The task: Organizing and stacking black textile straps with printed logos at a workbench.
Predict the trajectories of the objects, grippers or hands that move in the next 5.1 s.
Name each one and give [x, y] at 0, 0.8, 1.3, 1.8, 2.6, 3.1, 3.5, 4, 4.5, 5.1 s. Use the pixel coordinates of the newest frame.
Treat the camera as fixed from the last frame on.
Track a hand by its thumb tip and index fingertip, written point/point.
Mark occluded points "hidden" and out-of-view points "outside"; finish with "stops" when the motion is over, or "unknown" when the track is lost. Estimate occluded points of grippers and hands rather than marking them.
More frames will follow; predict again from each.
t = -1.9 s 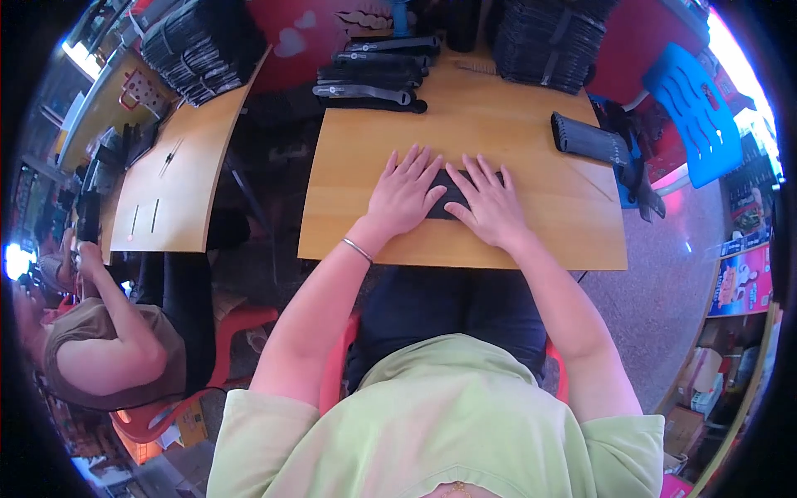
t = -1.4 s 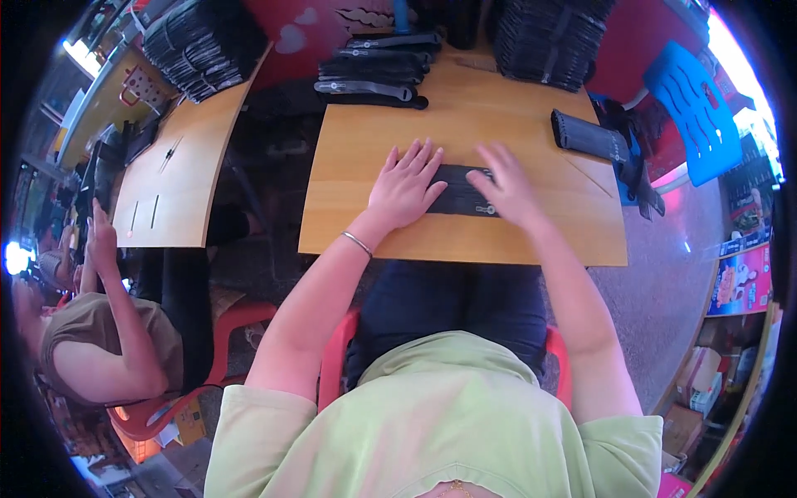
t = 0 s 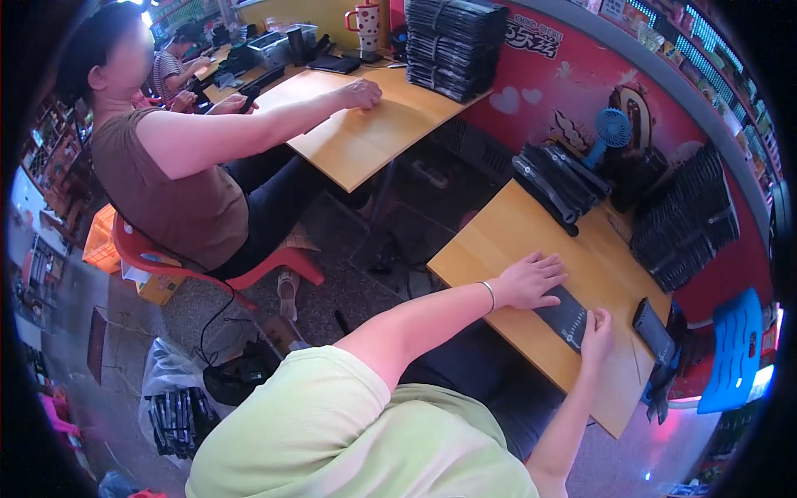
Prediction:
sheet of black straps with white logos: [557, 308] [557, 309] [565, 307] [565, 309] [560, 312] [557, 314] [555, 316] [558, 317] [606, 313] [579, 308]
left hand: [559, 299]/[566, 271] [558, 296]/[565, 275] [561, 294]/[573, 270] [561, 292]/[569, 270] [564, 275]/[560, 260] [563, 271]/[555, 267] [562, 271]/[554, 267] [563, 271]/[556, 263] [556, 254]/[553, 254] [555, 263]/[538, 266]
right hand: [595, 309]/[602, 308] [595, 310]/[600, 300] [602, 304]/[611, 285] [606, 313]/[596, 312] [578, 325]/[577, 334] [571, 335]/[576, 335] [571, 336]/[575, 336] [575, 337]/[573, 345] [627, 342]/[622, 338] [608, 334]/[597, 337]

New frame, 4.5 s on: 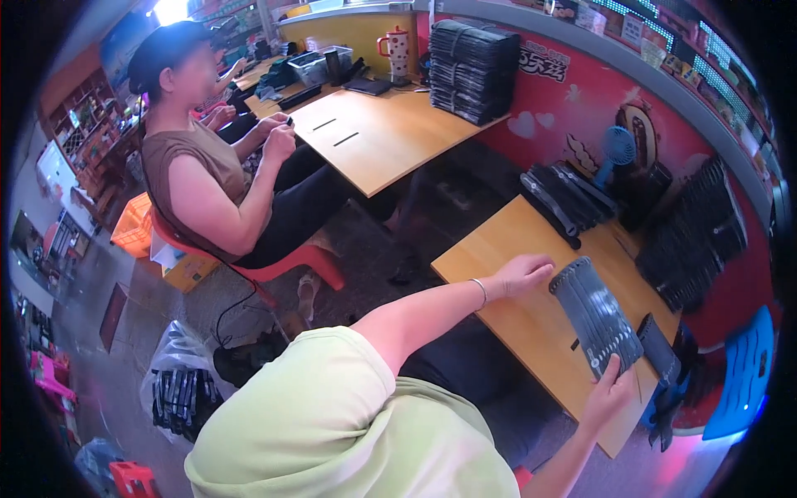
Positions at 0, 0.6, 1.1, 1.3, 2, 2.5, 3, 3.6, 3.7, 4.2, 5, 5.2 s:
sheet of black straps with white logos: [594, 316] [572, 317] [567, 313] stops
left hand: [556, 266]/[557, 268] [556, 275]/[542, 280] [549, 277]/[544, 279] [549, 279]/[546, 281] [549, 277]/[542, 280] [548, 275]/[543, 277] stops
right hand: [620, 354]/[617, 351] [604, 348]/[594, 352] [600, 346]/[592, 344] [601, 348]/[595, 343] [596, 348]/[592, 347] [605, 351]/[595, 343] [614, 353]/[599, 346] [610, 351]/[597, 345] [610, 351]/[598, 345] [607, 350]/[596, 345] [600, 348]/[592, 347] [596, 349]/[594, 344]

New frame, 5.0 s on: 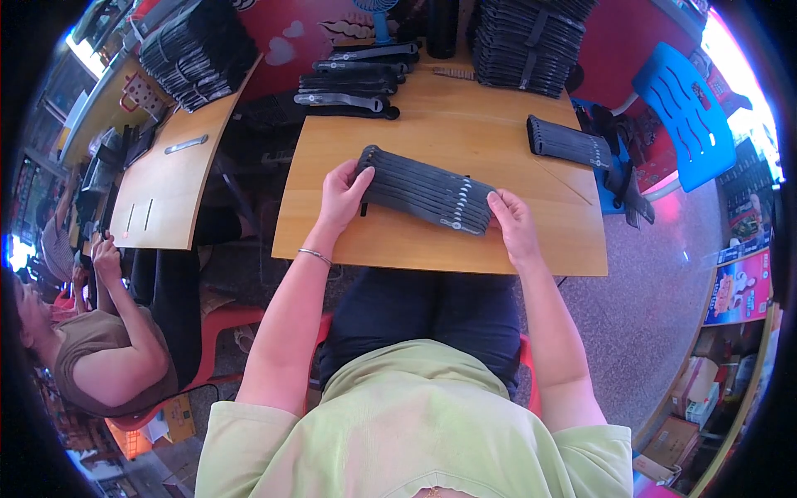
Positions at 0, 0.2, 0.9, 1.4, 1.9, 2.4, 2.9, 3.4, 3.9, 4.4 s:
right hand: [491, 193]/[483, 197] [486, 198]/[481, 194] [485, 198]/[480, 193] [479, 204]/[480, 189] [475, 212]/[480, 188] [478, 206]/[487, 178] [481, 205]/[489, 176] [482, 202]/[491, 172] [490, 203]/[498, 173] [490, 200]/[498, 168]

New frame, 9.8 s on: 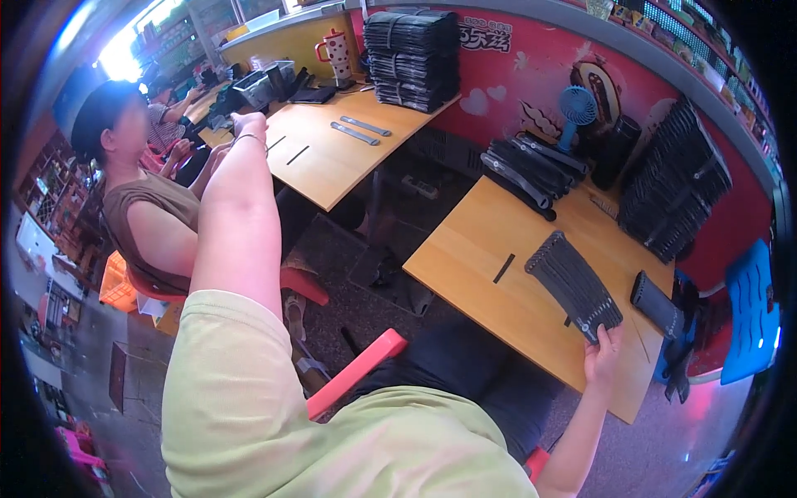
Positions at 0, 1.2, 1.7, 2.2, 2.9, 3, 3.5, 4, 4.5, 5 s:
sheet of black straps with white logos: [573, 285] [571, 297] [628, 311] [683, 323] [684, 319] [684, 317] [673, 321] [670, 323] [668, 330] [658, 314]
left hand: [259, 108]/[249, 107] [546, 271]/[555, 260] [603, 278]/[608, 278] [657, 267]/[662, 274] [668, 276]/[666, 282] [671, 276]/[670, 282] [661, 294]/[656, 282] [657, 302]/[651, 278] [655, 304]/[650, 285] [642, 274]/[641, 273]
right hand: [608, 326]/[619, 307] [600, 338]/[607, 320] [655, 354]/[662, 341] [705, 354]/[714, 342] [710, 351]/[716, 338] [708, 349]/[716, 336] [693, 349]/[705, 343] [690, 350]/[704, 346] [685, 352]/[700, 352] [680, 340]/[712, 339]

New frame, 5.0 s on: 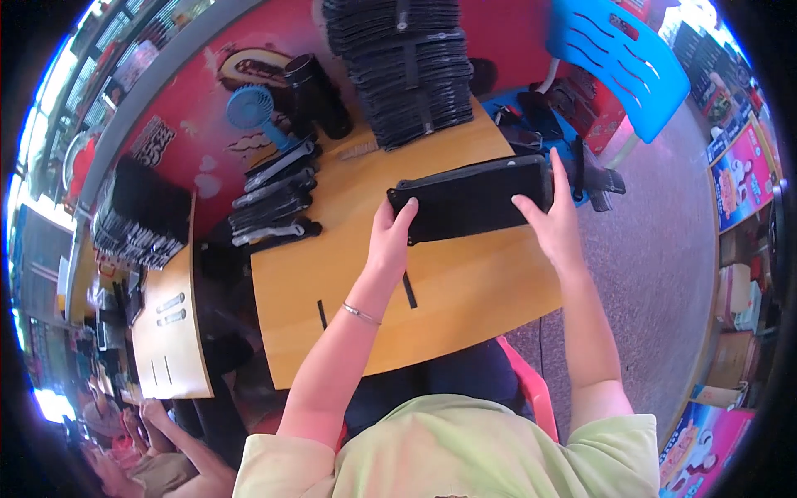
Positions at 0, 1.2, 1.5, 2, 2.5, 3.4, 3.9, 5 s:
sheet of black straps with white logos: [471, 203] [397, 332] [395, 338] [392, 344] [401, 351] [406, 362] [409, 329] [412, 329]
small stack of black strap sheets: [471, 184] [384, 333] [382, 336] [378, 339] [388, 341] [406, 311] [393, 325] [399, 329]
left hand: [415, 196]/[417, 188] [368, 330]/[325, 308] [365, 333]/[332, 325] [362, 331]/[331, 331] [362, 335]/[331, 343] [371, 349]/[358, 340] [362, 317]/[353, 315] [382, 336]/[367, 321]
right hand: [520, 195]/[555, 150] [463, 302]/[455, 288] [457, 317]/[444, 297] [450, 322]/[438, 308] [461, 335]/[442, 318] [470, 296]/[469, 277] [467, 299]/[462, 271] [458, 303]/[461, 278]

